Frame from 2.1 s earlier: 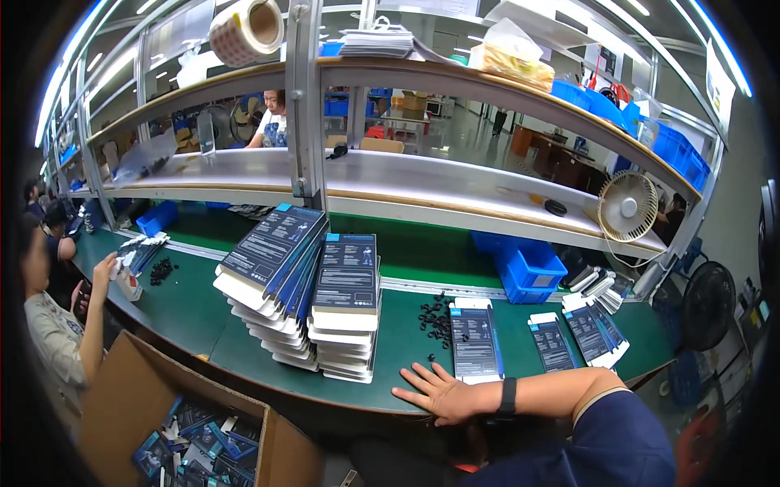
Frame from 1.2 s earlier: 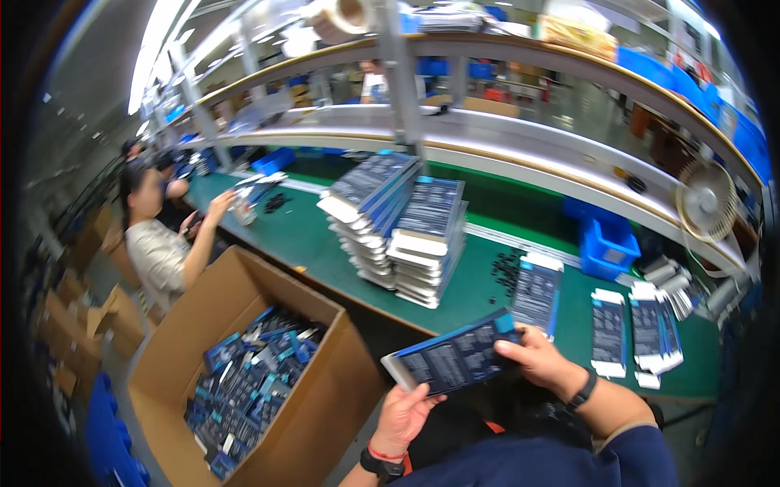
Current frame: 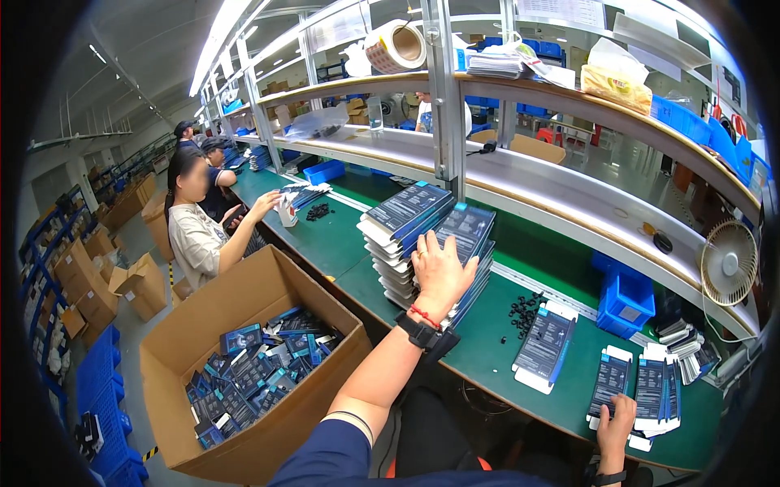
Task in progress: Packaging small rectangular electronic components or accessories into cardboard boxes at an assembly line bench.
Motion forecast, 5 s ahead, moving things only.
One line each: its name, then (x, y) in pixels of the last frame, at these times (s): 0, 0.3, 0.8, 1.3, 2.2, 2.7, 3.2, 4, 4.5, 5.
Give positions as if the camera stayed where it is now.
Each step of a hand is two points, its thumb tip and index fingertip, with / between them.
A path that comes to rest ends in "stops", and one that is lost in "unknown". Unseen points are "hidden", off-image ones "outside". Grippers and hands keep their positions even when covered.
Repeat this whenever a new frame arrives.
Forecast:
left hand: (472, 262)/(450, 237) (476, 272)/(457, 244) (480, 339)/(478, 318) (481, 459)/(474, 455) (543, 402)/(539, 403) (497, 402)/(497, 400) (461, 390)/(464, 385) (425, 382)/(432, 378) (479, 354)/(488, 352) (562, 316)/(572, 317)
right hand: (606, 410)/(614, 401) (606, 411)/(614, 403) (594, 401)/(605, 388) (590, 408)/(604, 389) (613, 409)/(612, 399) (587, 421)/(602, 396) (593, 406)/(603, 389) (589, 400)/(601, 384) (592, 402)/(603, 385) (613, 340)/(612, 332)

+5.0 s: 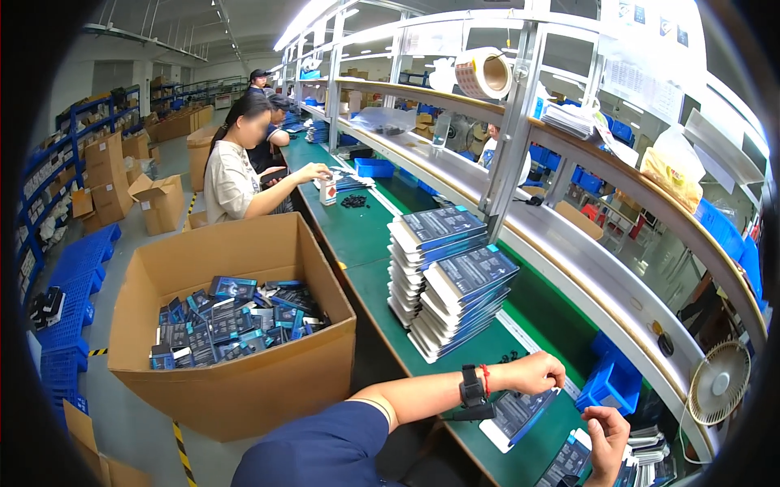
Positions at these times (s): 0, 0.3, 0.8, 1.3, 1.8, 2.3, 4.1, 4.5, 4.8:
flat dark blue packaging box with white flaps: (519, 412) (519, 412) (519, 416) (524, 421) (537, 417) (544, 391) stops
left hand: (549, 383)/(557, 387) (560, 385)/(565, 382) (537, 406)/(549, 375) (543, 406)/(556, 380) (554, 395)/(568, 370) (553, 363)/(556, 342) (556, 367)/(559, 359) stops
right hand: (589, 422)/(590, 414) (581, 400)/(577, 400) (536, 420)/(547, 405) (554, 415)/(571, 401) (575, 409)/(574, 402) (556, 408)/(553, 406) stops

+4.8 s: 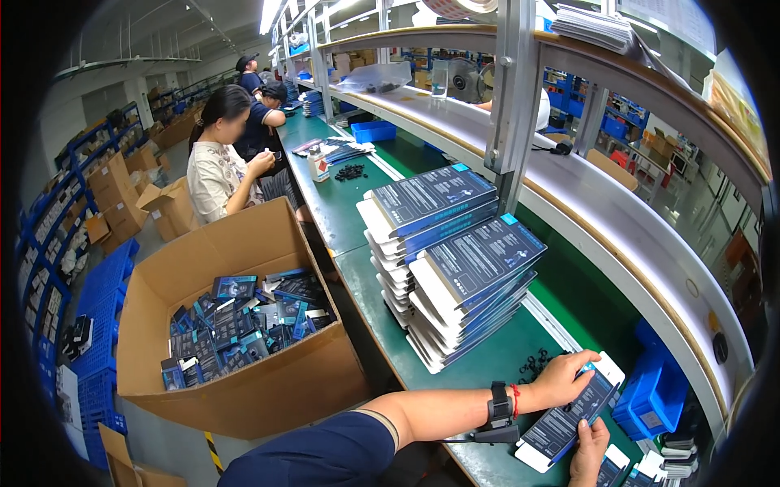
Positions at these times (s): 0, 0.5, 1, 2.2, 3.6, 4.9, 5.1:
flat dark blue packaging box with white flaps: (569, 414) (569, 413) (569, 414) (602, 377) (591, 387) (565, 388) (613, 394)
left hand: (592, 371)/(599, 355) (590, 372)/(597, 357) (589, 373)/(595, 361) (580, 400)/(592, 367) (561, 407)/(584, 360) (556, 410)/(560, 402) (560, 407)/(563, 401)

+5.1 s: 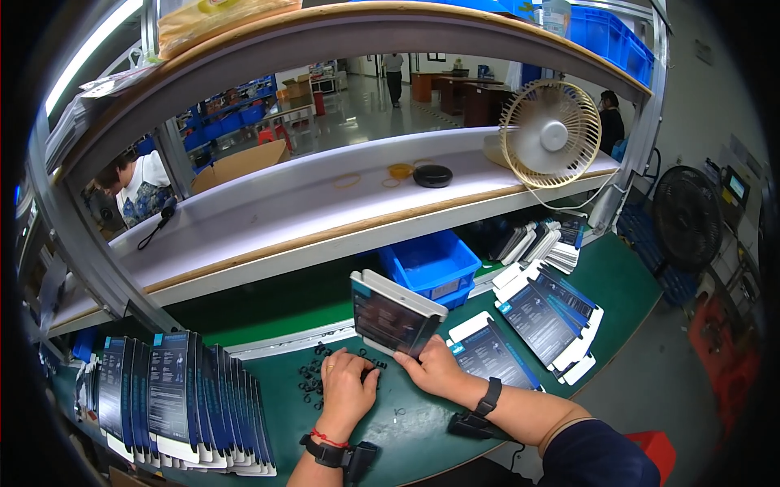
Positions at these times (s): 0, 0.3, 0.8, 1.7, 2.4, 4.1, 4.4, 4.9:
flat dark blue packaging box with white flaps: (394, 317) (377, 316) (378, 320) (399, 313) (396, 318) (386, 339) (394, 317) (367, 355)
left hand: (375, 373)/(370, 368) (367, 368)/(362, 366) (373, 371)/(367, 366) (389, 391)/(388, 383) (385, 382)/(382, 376) (379, 373)/(377, 369) (350, 352)/(347, 352) (320, 341)/(319, 335)
right hand: (397, 358)/(398, 356) (398, 358)/(404, 356) (401, 362)/(409, 361) (398, 360)/(395, 353) (401, 359)/(399, 354) (398, 368)/(398, 362) (398, 368)/(393, 360) (396, 392)/(382, 385)

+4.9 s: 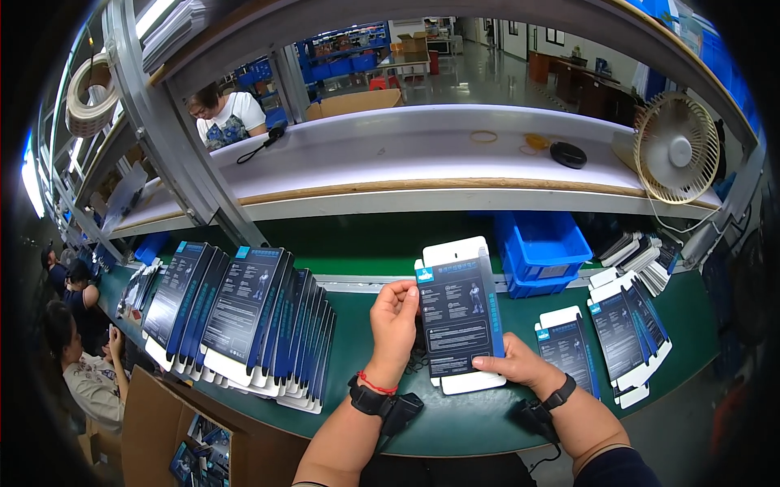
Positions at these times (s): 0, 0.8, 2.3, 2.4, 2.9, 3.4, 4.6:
flat dark blue packaging box with white flaps: (459, 317) (474, 378) stops
left hand: (417, 290)/(417, 284) (449, 310)/(447, 304) (471, 338)/(478, 329) (471, 339)/(478, 329) (467, 338)/(472, 332) stops
right hand: (474, 362)/(462, 351) (479, 342)/(469, 335) stops

